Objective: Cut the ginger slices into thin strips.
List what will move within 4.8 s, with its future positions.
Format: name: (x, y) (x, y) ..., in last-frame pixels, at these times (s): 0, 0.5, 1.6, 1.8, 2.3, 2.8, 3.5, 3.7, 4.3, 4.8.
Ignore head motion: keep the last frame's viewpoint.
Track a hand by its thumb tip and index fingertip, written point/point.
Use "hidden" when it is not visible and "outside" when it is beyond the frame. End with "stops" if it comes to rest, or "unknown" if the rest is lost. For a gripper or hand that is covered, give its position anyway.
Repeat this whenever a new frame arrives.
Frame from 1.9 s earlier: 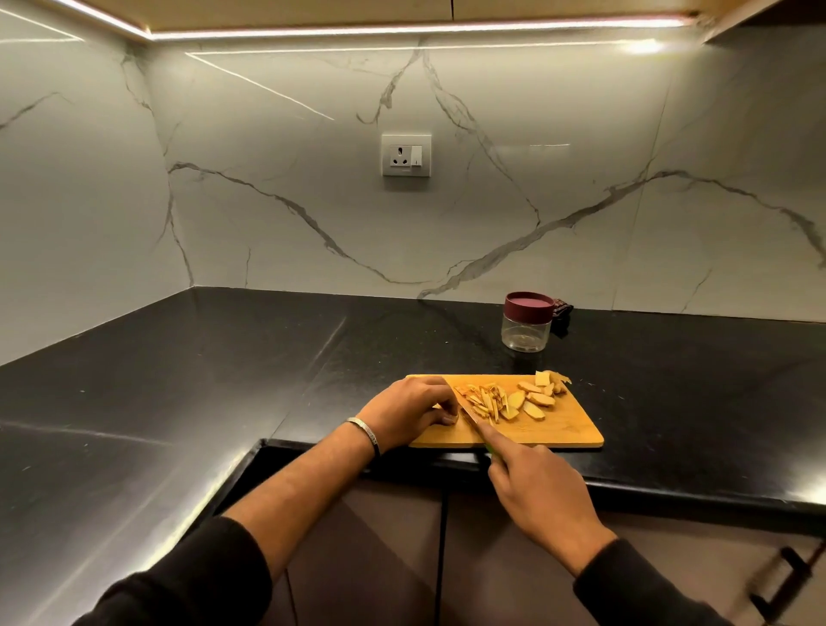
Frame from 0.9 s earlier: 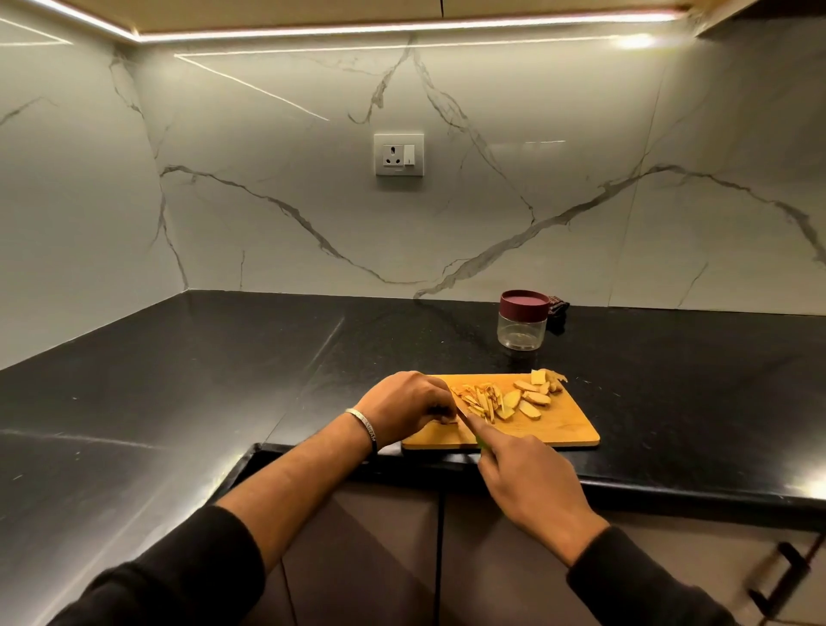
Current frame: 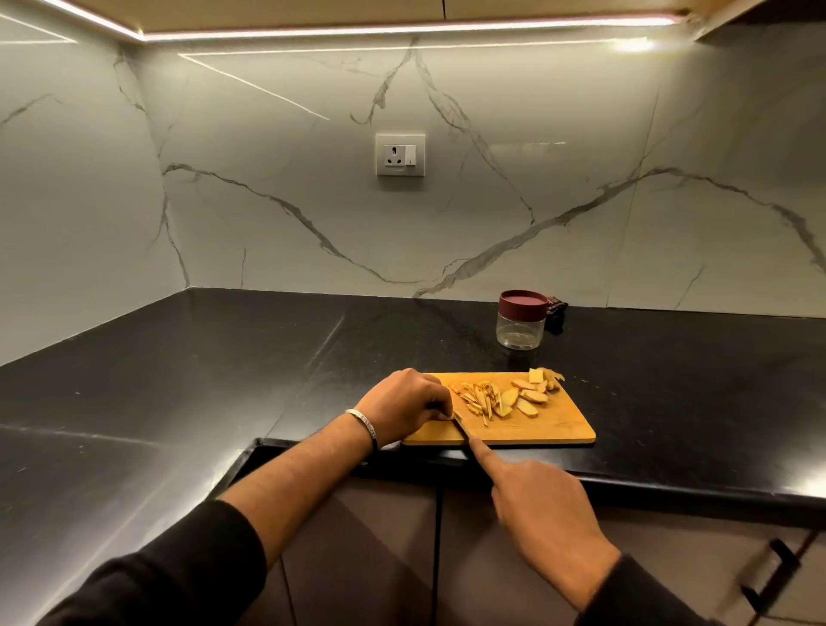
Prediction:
right hand: (492, 464)/(475, 409) (488, 463)/(475, 410) (464, 432)/(456, 389) (467, 442)/(460, 395) (492, 461)/(474, 408) (487, 456)/(479, 406) (464, 436)/(458, 392) (465, 442)/(460, 397) (496, 464)/(472, 411) (490, 447)/(481, 400)

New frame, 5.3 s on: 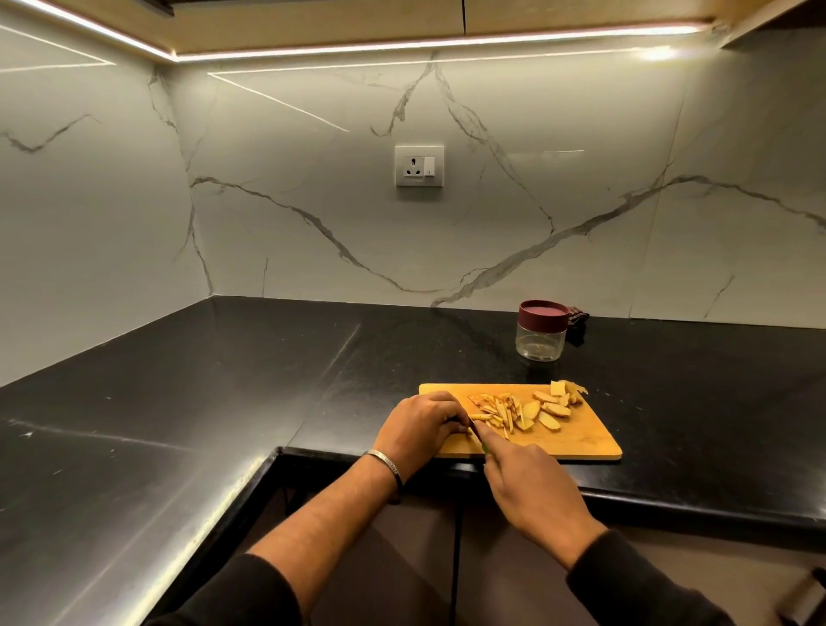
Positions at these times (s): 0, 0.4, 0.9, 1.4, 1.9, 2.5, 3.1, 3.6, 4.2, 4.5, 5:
right hand: (483, 445)/(476, 402) (480, 446)/(475, 401) (516, 477)/(494, 419) (506, 471)/(498, 417) (480, 448)/(475, 402) (507, 476)/(491, 417) (509, 469)/(498, 414) (480, 448)/(473, 405) (478, 452)/(474, 406) (479, 455)/(475, 407) (509, 477)/(493, 421)

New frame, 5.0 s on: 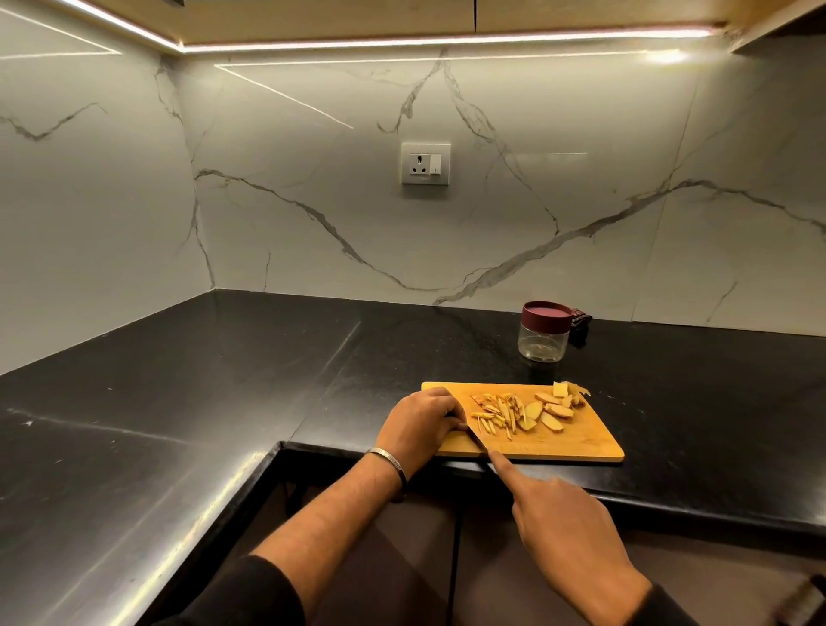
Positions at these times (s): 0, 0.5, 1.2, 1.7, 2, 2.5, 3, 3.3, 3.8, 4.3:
green-handled knife: (481, 445) (491, 442) (481, 437) (499, 433) (501, 432) (506, 438) (517, 445) (511, 443) stops
ginger slice: (533, 410) (533, 410) (533, 410) (533, 410) (533, 410) (533, 410) hidden hidden hidden (529, 368)
left hand: (465, 416)/(465, 412) (464, 416)/(474, 399) (448, 404)/(459, 394) (452, 404)/(460, 396) (463, 406)/(463, 402) (516, 387)/(515, 383) (548, 409)/(544, 395) (542, 405)/(536, 392) (538, 391)/(539, 383) (524, 367)/(528, 347)
right hand: (512, 477)/(497, 420) (521, 472)/(508, 415) (490, 452)/(485, 403) (511, 444)/(500, 402) (512, 442)/(497, 405) (513, 443)/(501, 407) (514, 445)/(512, 443) (515, 445)/(513, 445) (515, 445)/(510, 441) (513, 443)/(503, 406)

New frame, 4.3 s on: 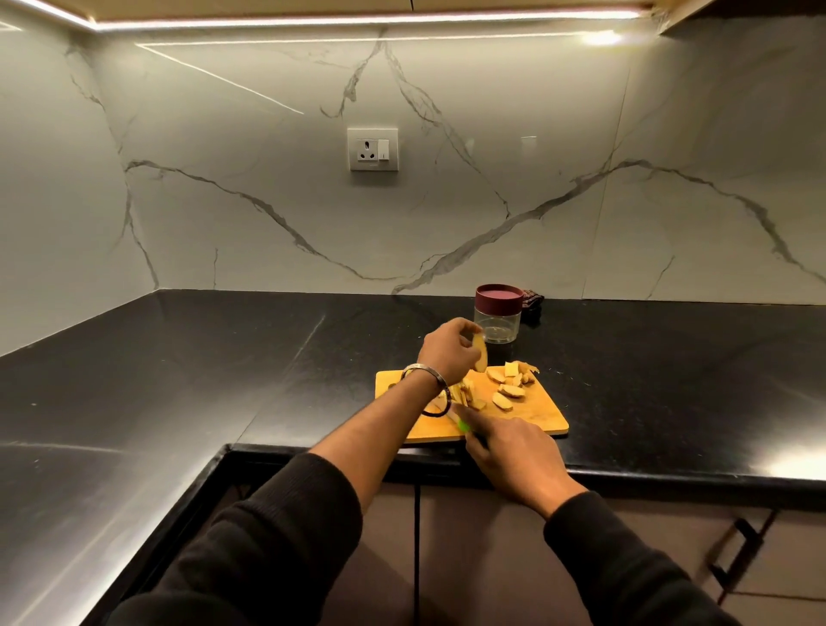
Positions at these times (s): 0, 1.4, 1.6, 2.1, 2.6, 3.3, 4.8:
green-handled knife: (460, 422) (453, 418) (454, 419) (453, 420) (447, 423) (433, 418) (444, 420)
ginger slice: (479, 351) (417, 408) (420, 411) stops
left hand: (474, 350)/(479, 331) (427, 409)/(426, 397) (427, 409)/(429, 392) (428, 414)/(426, 406) stops
right hand: (464, 425)/(453, 390) (465, 424)/(454, 388) (464, 423)/(454, 388) (462, 426)/(452, 389) (452, 428)/(444, 387) (433, 419)/(425, 385) (455, 439)/(446, 392)

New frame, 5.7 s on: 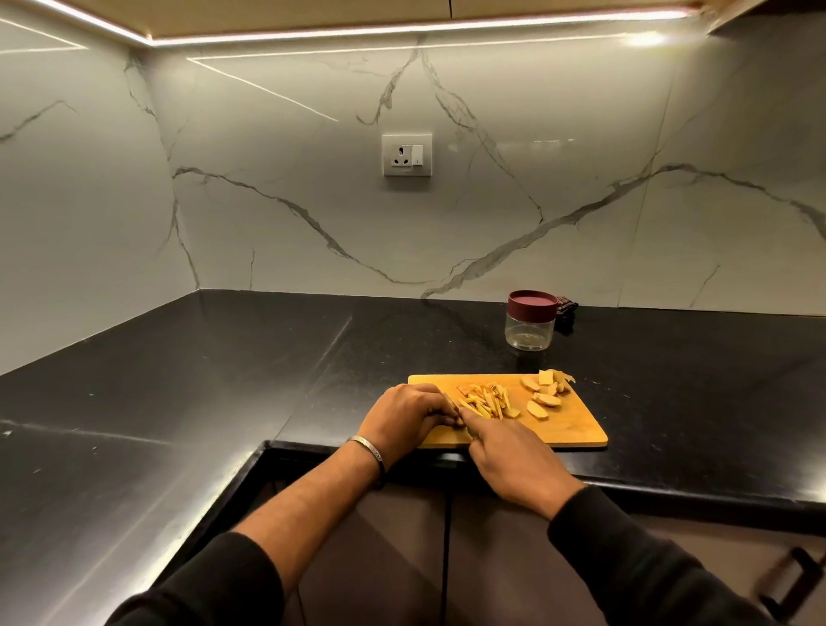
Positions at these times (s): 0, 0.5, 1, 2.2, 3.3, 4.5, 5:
left hand: (453, 417)/(454, 411) (452, 414)/(452, 410) (454, 411)/(468, 398) (451, 413)/(454, 408) (452, 411)/(473, 401) (452, 414)/(455, 410) (451, 413)/(455, 409)
right hand: (468, 431)/(455, 394) (495, 467)/(477, 409) (498, 465)/(484, 407) (467, 432)/(456, 393) (496, 457)/(477, 404) (467, 425)/(454, 387) (465, 428)/(456, 387)

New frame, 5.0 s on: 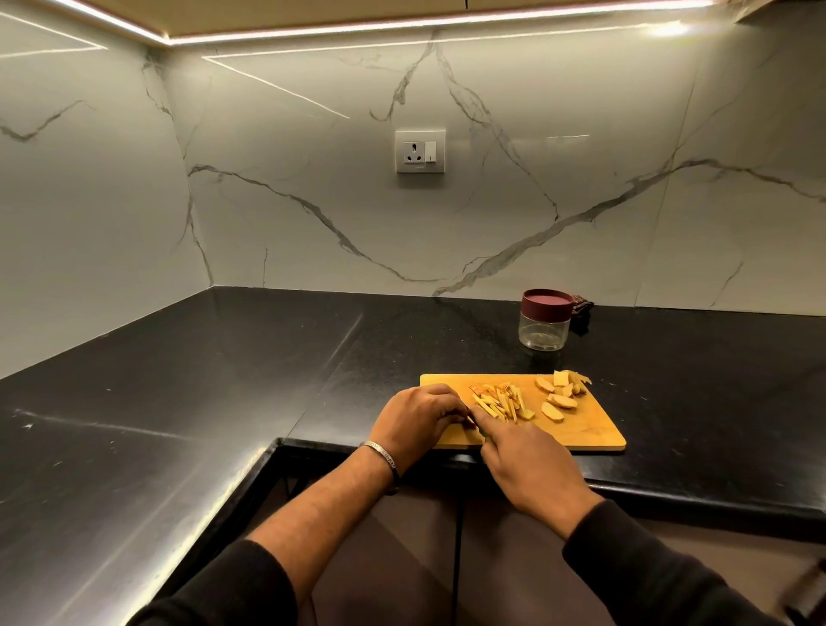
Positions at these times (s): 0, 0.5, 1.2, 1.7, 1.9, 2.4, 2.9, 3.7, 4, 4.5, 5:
left hand: (465, 413)/(468, 409) (464, 413)/(466, 408) (462, 410)/(463, 406) (463, 409)/(469, 402) (464, 409)/(475, 404) (461, 407)/(467, 391) (460, 406)/(464, 403) stops
right hand: (479, 429)/(470, 388) (481, 433)/(468, 392) (499, 456)/(487, 404) (508, 464)/(494, 406) (508, 451)/(492, 400) (509, 450)/(496, 400) (485, 437)/(473, 396) (479, 435)/(467, 393) (479, 437)/(467, 394) (508, 467)/(494, 408) (513, 463)/(503, 405)

